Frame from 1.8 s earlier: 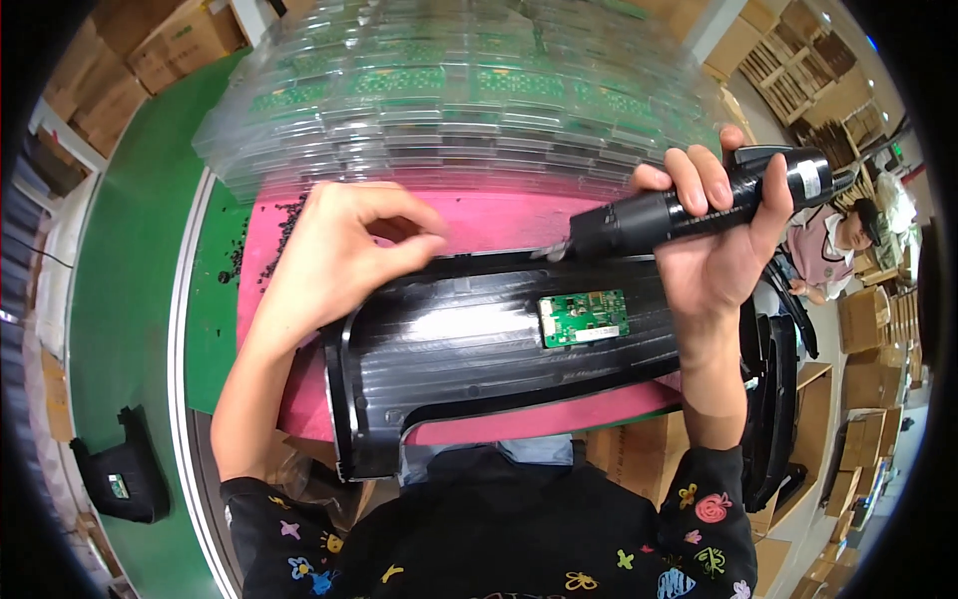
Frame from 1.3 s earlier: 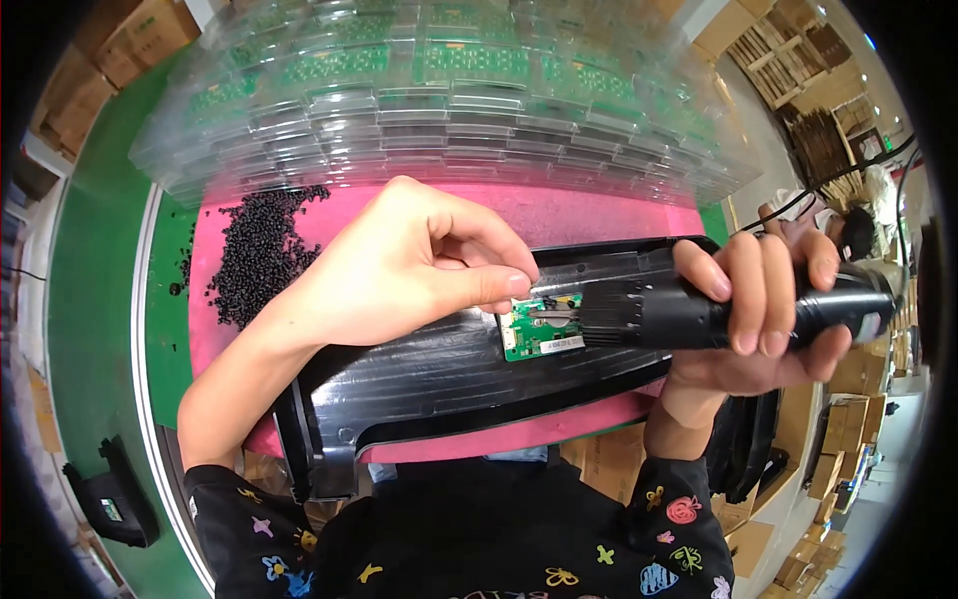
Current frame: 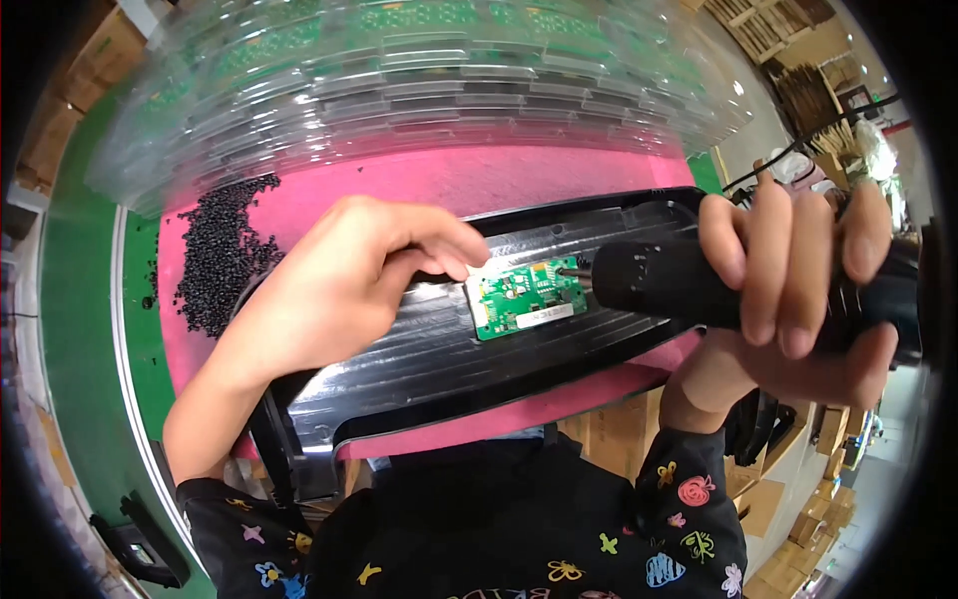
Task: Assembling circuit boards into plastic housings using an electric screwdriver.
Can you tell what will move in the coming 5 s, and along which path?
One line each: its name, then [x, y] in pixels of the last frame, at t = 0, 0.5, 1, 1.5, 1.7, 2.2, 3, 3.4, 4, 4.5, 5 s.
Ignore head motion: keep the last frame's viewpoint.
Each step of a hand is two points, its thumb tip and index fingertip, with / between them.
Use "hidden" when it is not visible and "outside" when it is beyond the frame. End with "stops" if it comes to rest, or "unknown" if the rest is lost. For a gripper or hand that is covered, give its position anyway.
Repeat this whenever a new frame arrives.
black electric screwdriver: [756, 289] [741, 239] [735, 234] [727, 231] [730, 226] [730, 219] [722, 310] [720, 301] [695, 293] [662, 279] [661, 273]
left hand: [430, 259]/[474, 249] [446, 303]/[467, 286] [441, 304]/[470, 276] [458, 329]/[487, 296] [454, 341]/[489, 309] [441, 335]/[480, 305] [484, 310]/[506, 255] [494, 322]/[503, 278] [436, 239]/[448, 227] [452, 278]/[454, 260] [450, 278]/[453, 261]
right hand: [880, 385]/[876, 275] [789, 244]/[743, 186] [753, 236]/[715, 181] [736, 234]/[701, 176] [725, 229]/[692, 173] [724, 218]/[680, 156] [875, 365]/[856, 260] [874, 318]/[840, 234] [795, 316]/[729, 205] [687, 288]/[638, 196] [667, 281]/[628, 196]

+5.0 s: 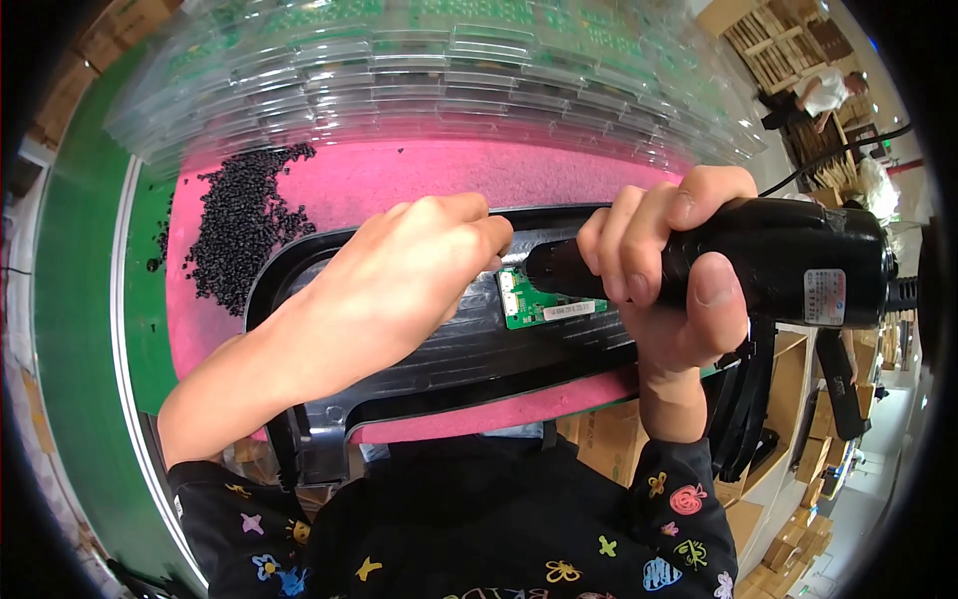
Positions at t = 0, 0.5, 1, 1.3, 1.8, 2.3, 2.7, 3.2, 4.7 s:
black electric screwdriver: [707, 264] [680, 180] [720, 276] [744, 307] [733, 320] [706, 335] [695, 334] [733, 343] [763, 281]
left hand: [482, 262]/[486, 247] [468, 257]/[477, 238] [524, 273]/[525, 257] [522, 291]/[520, 274] [521, 304]/[520, 280] [511, 283]/[520, 261] [505, 290]/[496, 263] [514, 331]/[502, 288] [460, 195]/[504, 156]
right hand: [715, 268]/[678, 196] [604, 205]/[579, 150] [842, 282]/[799, 212] [861, 357]/[842, 275] [820, 388]/[789, 275] [673, 443]/[656, 305] [625, 451]/[603, 310] [826, 424]/[816, 304] [764, 297]/[723, 235]

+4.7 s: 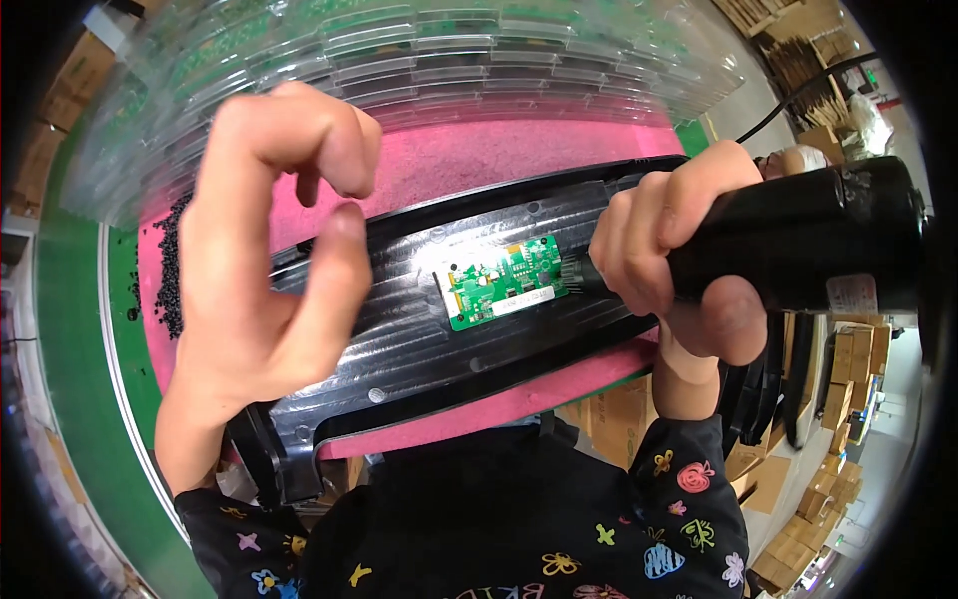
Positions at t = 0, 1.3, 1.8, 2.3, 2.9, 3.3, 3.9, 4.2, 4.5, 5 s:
black electric screwdriver: [748, 247] [623, 121] stops
black plastic housing: [457, 311] [54, 447] [82, 469] [110, 515] [144, 557] stops
black plastic housing: hidden [800, 393] [765, 345] [811, 287] [504, 347] [512, 336] [493, 327] [492, 335] stops
green circuit board: hidden hidden hidden hidden hidden hidden outside outside [552, 208] [568, 283]
left hand: [330, 216]/[341, 168] [104, 506]/[96, 492] [100, 522]/[100, 517] [63, 466]/[47, 433] [379, 290]/[353, 270] [371, 289]/[357, 269] [364, 264]/[318, 155] [379, 236]/[446, 159] [419, 228]/[450, 130] [483, 327]/[489, 231]
right hand: [738, 284]/[678, 196] [814, 360]/[852, 354] [743, 376]/[755, 363] [790, 390]/[807, 362] [568, 189]/[518, 126] outside outside [431, 168]/[389, 16] [599, 243]/[669, 55] [603, 303]/[623, 217]

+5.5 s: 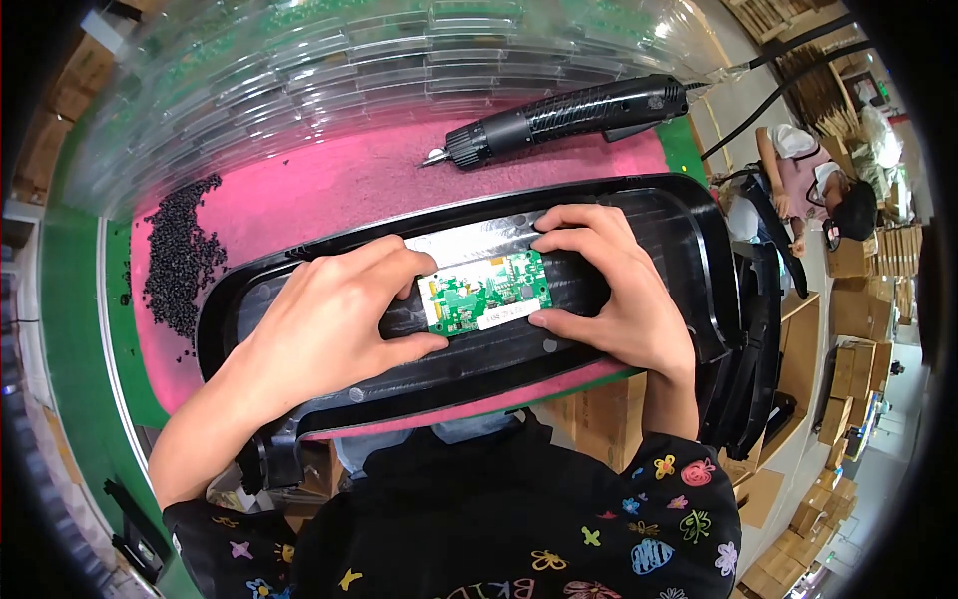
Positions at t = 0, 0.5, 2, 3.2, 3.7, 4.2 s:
black electric screwdriver: [566, 118] [566, 118] [629, 163] [679, 257] [744, 276] [724, 199]
bunch of small black screws: hidden hidden hidden [387, 265] [528, 288] [521, 255]
left hand: [425, 341]/[428, 275] [420, 307]/[402, 234] [401, 259]/[409, 231] [420, 286]/[431, 236] [407, 273]/[416, 258] [415, 336]/[408, 319]
right hand: [548, 314]/[547, 245] [558, 315]/[560, 220] [757, 127]/[673, 30] [800, 350]/[811, 153] [846, 336]/[809, 203] [705, 165]/[661, 110]

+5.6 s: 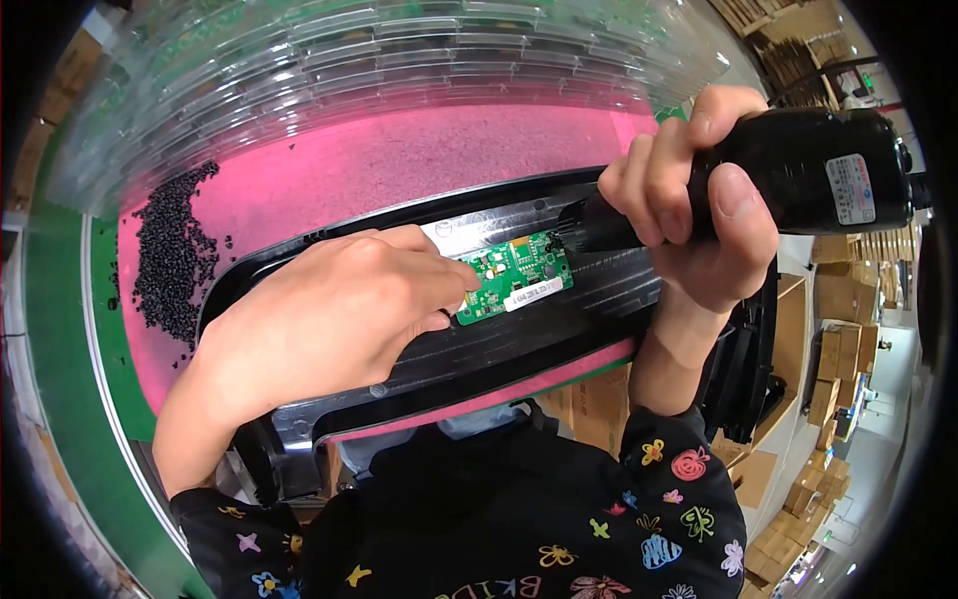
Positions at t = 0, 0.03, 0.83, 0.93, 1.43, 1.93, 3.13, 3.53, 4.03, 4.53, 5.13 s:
black electric screwdriver: [741, 183] [740, 183] [744, 190] [747, 195] [718, 263] [720, 273] [729, 202] [719, 201] [739, 181] [738, 195] [719, 170]
bunch of small black screws: [555, 241] [555, 241] [563, 244] [562, 243] [527, 288] [529, 290] [570, 232] [557, 232] hidden hidden hidden
left hand: [438, 326]/[434, 310] [437, 326]/[434, 309] [437, 329]/[439, 312] [434, 328]/[438, 310] [455, 283]/[477, 261] [451, 285]/[474, 262] [461, 335]/[465, 253] [461, 329]/[465, 259] stops
right hand: [737, 181]/[695, 110] [735, 180]/[693, 109] [761, 186]/[712, 109] [774, 187]/[723, 111] [867, 273]/[847, 210] [867, 311]/[854, 235] [788, 214]/[745, 134] [764, 211]/[717, 123] [730, 169]/[679, 87] [736, 200]/[694, 114] [714, 196]/[650, 118]

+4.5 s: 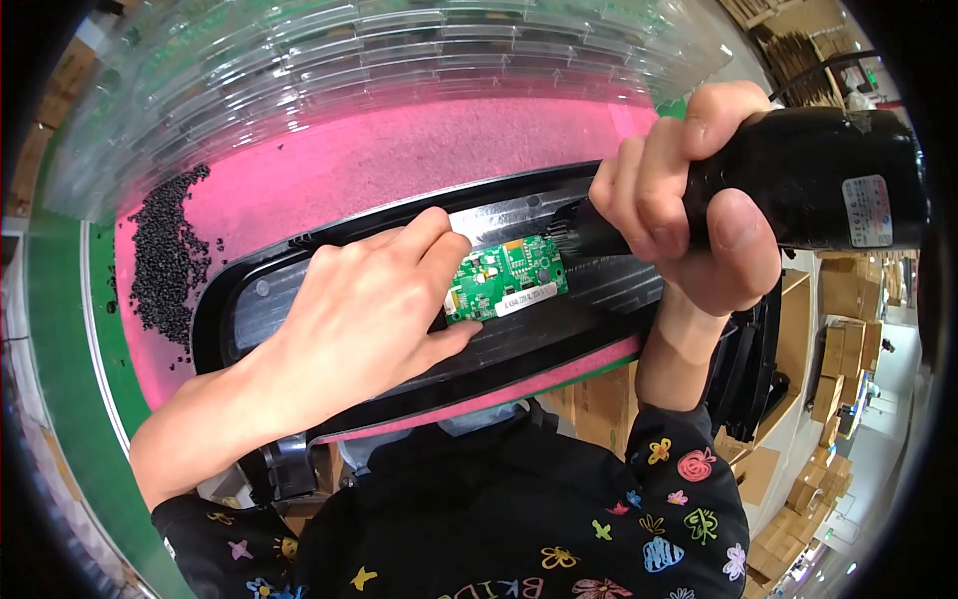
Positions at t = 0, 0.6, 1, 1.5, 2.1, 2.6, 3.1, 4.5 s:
black electric screwdriver: [741, 195] [720, 166] [754, 209] [749, 291] [743, 293] [719, 306] [700, 314] [643, 258]
bunch of small black screws: hidden hidden hidden [467, 309] [524, 256] [489, 264] [473, 274] hidden
left hand: [452, 325]/[449, 258] [451, 325]/[451, 261] [460, 320]/[453, 256] [471, 313]/[470, 276] [446, 268]/[446, 246] [457, 288]/[448, 260] [451, 296]/[445, 263] [412, 267]/[411, 251]
right hand: [738, 200]/[692, 104] [714, 195]/[643, 109] [798, 235]/[734, 119] [896, 383]/[897, 267] [886, 391]/[896, 288] [862, 431]/[887, 305] [848, 441]/[881, 310] [655, 276]/[593, 127]

